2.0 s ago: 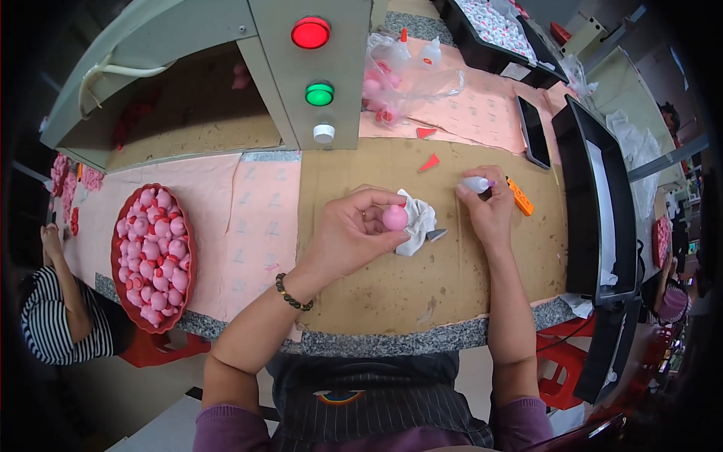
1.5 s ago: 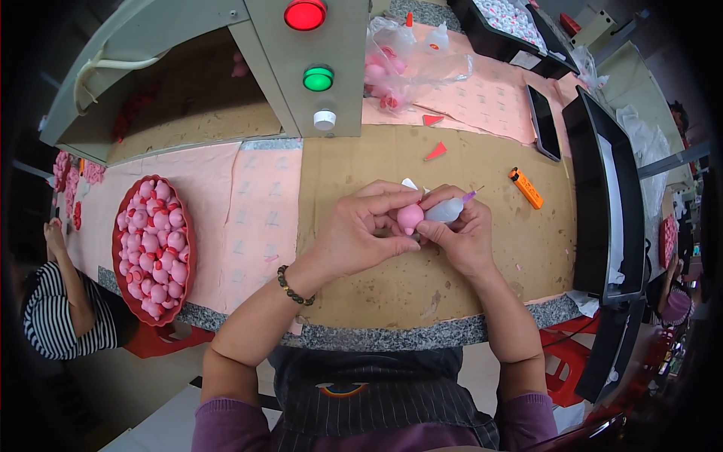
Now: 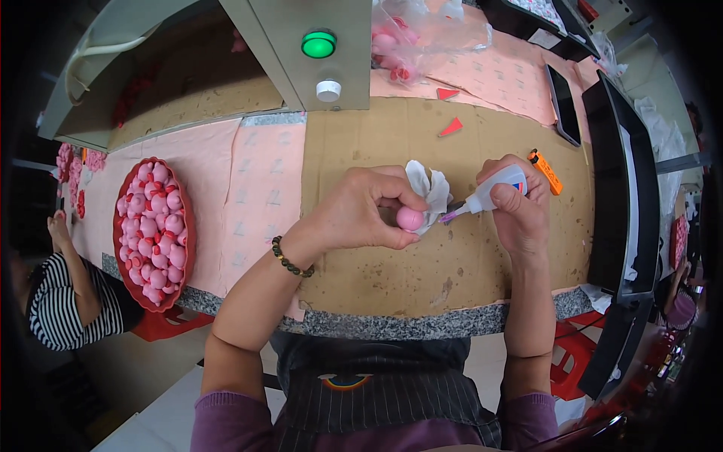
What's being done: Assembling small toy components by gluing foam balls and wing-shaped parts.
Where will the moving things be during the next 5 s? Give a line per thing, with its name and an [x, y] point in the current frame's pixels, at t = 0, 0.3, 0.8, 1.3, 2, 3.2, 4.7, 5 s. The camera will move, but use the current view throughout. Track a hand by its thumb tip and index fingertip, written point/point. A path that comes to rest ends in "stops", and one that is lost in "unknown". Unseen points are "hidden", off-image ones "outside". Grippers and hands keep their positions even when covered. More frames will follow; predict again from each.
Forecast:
pink toy figure with red feet: [409, 218] [414, 205] [417, 204] [413, 201] [415, 207] stops
glue bottle with purple nozzle: [495, 190] [500, 185] [500, 184] [506, 179] [503, 179] [496, 179] stops
left hand: [411, 240]/[423, 213] [416, 229]/[428, 198] [409, 218]/[436, 197] [411, 211]/[427, 196] [412, 214]/[428, 202] [406, 220]/[431, 205] stops
right hand: [497, 192]/[486, 183] [507, 185]/[493, 178] [501, 186]/[492, 178] [507, 181]/[498, 175] [497, 176]/[495, 177] [488, 176]/[488, 178] [483, 177]/[486, 182] [483, 180]/[483, 181]

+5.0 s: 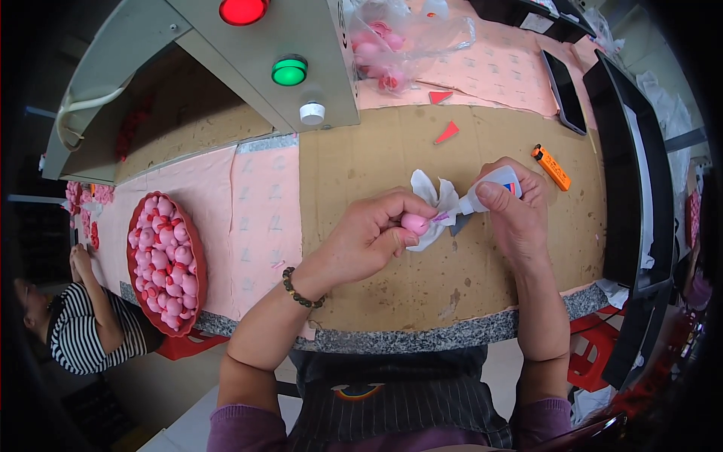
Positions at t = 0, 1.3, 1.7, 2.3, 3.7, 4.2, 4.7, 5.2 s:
pink toy figure with red feet: [416, 224] [413, 213] [402, 202] [391, 201] [425, 226] [417, 223] stops
glue bottle with purple nozzle: [490, 190] [513, 161] [499, 149] stops
crumpled white tissue: [434, 208] [434, 208] [434, 208] [428, 205] [442, 193] [440, 216] stops
left hand: [405, 234]/[431, 217] [409, 228]/[428, 202] [403, 204]/[415, 180] [388, 198]/[404, 184] [415, 219]/[425, 211] [414, 217]/[423, 207] [417, 226]/[426, 210] [418, 229]/[427, 213]
right hand: [481, 189]/[483, 189] [510, 161]/[508, 158] [488, 160]/[500, 143] [445, 213]/[441, 201] [437, 200]/[430, 185] [430, 233]/[421, 203] [429, 236]/[421, 208] [429, 239]/[422, 209]

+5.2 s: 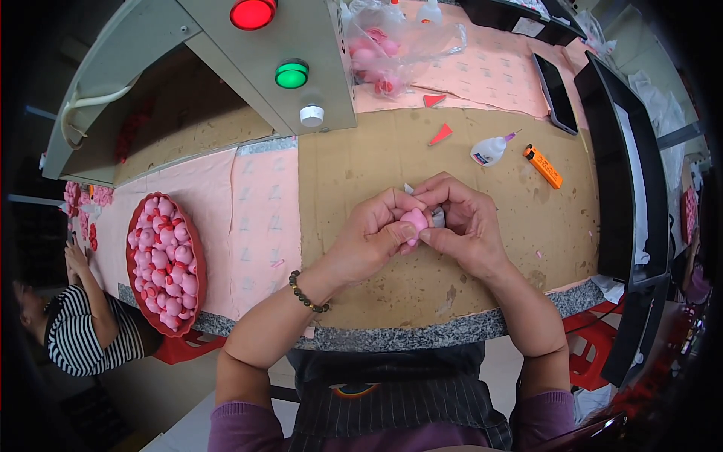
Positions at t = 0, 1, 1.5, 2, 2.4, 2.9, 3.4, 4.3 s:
pink toy figure with red feet: [413, 225] [414, 226] [401, 197] [409, 216] [415, 207] [413, 205] [408, 211] [412, 216]
crumpled white tissue: [436, 216] [437, 216] [425, 220] [411, 204] [444, 186] [441, 201] [443, 196] [438, 203]
left hand: [414, 227]/[422, 211] [417, 225]/[421, 216] [380, 189]/[402, 177] [404, 206]/[413, 190] [404, 208]/[419, 183] [406, 211]/[410, 190] [416, 229]/[416, 191] [412, 222]/[410, 200]
right hand: [425, 237]/[417, 208] [426, 237]/[418, 208] [433, 230]/[423, 210] [434, 211]/[431, 200] [447, 187]/[436, 178] [425, 221]/[421, 189] [422, 216]/[429, 176] [414, 230]/[423, 187]

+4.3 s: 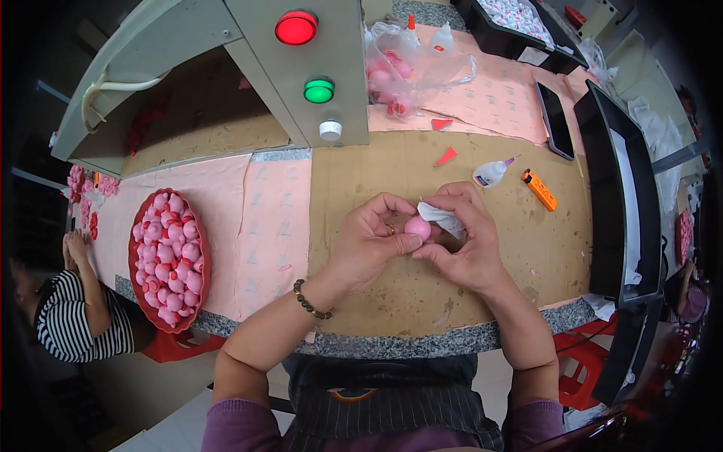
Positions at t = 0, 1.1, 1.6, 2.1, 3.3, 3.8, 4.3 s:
pink toy figure with red feet: [417, 229] [414, 242] [421, 241] [428, 235] [423, 235] [419, 246] [421, 241]
crumpled white tissue: [442, 219] [439, 226] [423, 229] [441, 210] [428, 212] stops
left hand: [417, 235]/[416, 214] [424, 251]/[418, 226] [430, 257]/[432, 227] [421, 242]/[429, 221] [415, 229]/[423, 222] [417, 243]/[433, 228] [412, 242]/[432, 224]
right hand: [418, 243]/[429, 203] [430, 239]/[424, 226] [436, 218]/[417, 216] [445, 207]/[426, 199] [419, 248]/[428, 222] [415, 260]/[424, 240] [437, 242]/[429, 233]

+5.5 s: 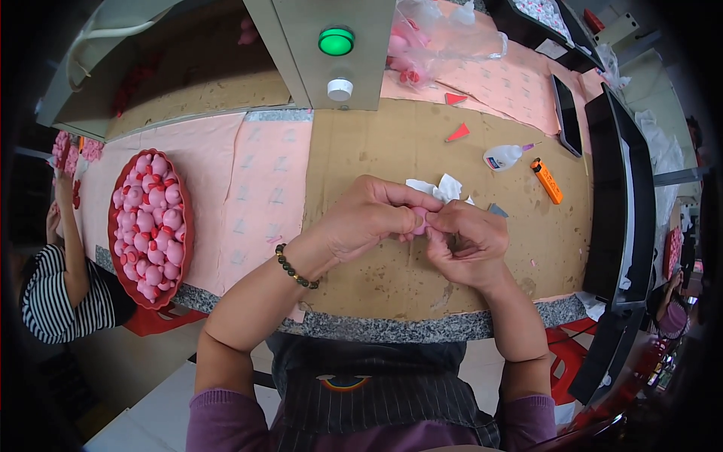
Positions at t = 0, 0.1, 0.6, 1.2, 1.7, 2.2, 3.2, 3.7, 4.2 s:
pink toy figure with red feet: [419, 220] [420, 220] [423, 222] [421, 218] [420, 217] [419, 217] [421, 214] [431, 207] [433, 207]
left hand: [421, 219]/[436, 207] [421, 220]/[436, 207] [421, 221]/[438, 208] [423, 221]/[440, 206] [424, 222]/[442, 206] [422, 224]/[442, 205] [419, 216]/[439, 195] [428, 213]/[440, 192] [428, 220]/[432, 196]
right hand: [434, 228]/[434, 226] [435, 228]/[434, 227] [437, 230]/[435, 228] [435, 228]/[431, 225] [436, 226]/[434, 223] [438, 223]/[439, 224] [441, 219]/[434, 211] [449, 217]/[449, 196] [443, 221]/[440, 197]

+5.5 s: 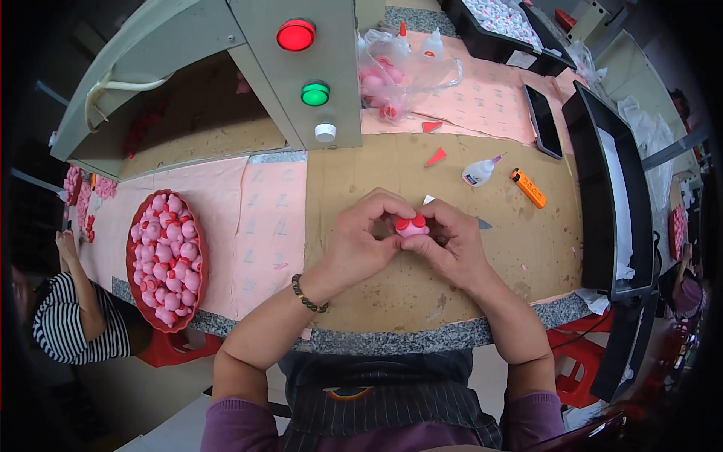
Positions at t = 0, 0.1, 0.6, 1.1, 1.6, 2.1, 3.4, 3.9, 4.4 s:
pink toy figure with red feet: [411, 227] [416, 222] [418, 239] [421, 232] [413, 225] [415, 231] [368, 182] [367, 177] [371, 182]
left hand: [408, 236]/[403, 207] [406, 235]/[409, 207] [408, 237]/[417, 222] [412, 239]/[418, 218] [414, 239]/[414, 217] [407, 240]/[415, 217] [380, 189]/[369, 173] [380, 191]/[366, 168] [376, 190]/[371, 167]
right hand: [409, 240]/[412, 219] [413, 239]/[414, 213] [414, 248]/[419, 218] [417, 238]/[425, 217] [412, 237]/[418, 207] [417, 245]/[416, 219] [426, 208]/[418, 217] [418, 221]/[415, 233] [431, 225]/[434, 235]

